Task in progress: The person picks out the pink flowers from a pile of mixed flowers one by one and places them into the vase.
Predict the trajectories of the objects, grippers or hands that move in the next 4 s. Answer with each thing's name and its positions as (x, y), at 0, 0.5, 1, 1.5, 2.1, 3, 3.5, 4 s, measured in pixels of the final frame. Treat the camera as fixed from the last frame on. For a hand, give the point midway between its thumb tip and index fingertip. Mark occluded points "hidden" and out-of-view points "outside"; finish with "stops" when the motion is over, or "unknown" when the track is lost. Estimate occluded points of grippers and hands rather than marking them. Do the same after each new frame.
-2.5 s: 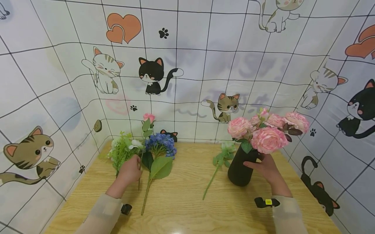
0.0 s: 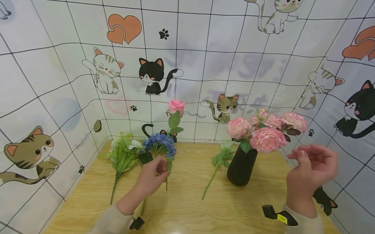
single pink rose with leafy stem: (173, 131) (182, 137) (190, 146) (205, 159) (208, 163) (221, 158) (254, 151) (294, 146)
left hand: (171, 170) (178, 175) (185, 183) (193, 195) (194, 197) (194, 196) (196, 192) (216, 175)
right hand: (309, 148) (276, 154) (228, 161) (207, 167) (205, 168) (216, 161) (247, 153) (282, 144)

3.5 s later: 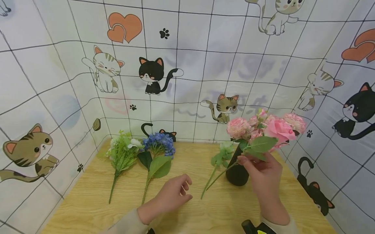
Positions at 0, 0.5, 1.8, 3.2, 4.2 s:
single pink rose with leafy stem: (253, 151) (293, 146) (315, 147) (281, 140) (275, 138)
left hand: (195, 191) (215, 175) (241, 165) stops
right hand: (246, 153) (281, 144) (300, 141) (267, 141) (261, 146)

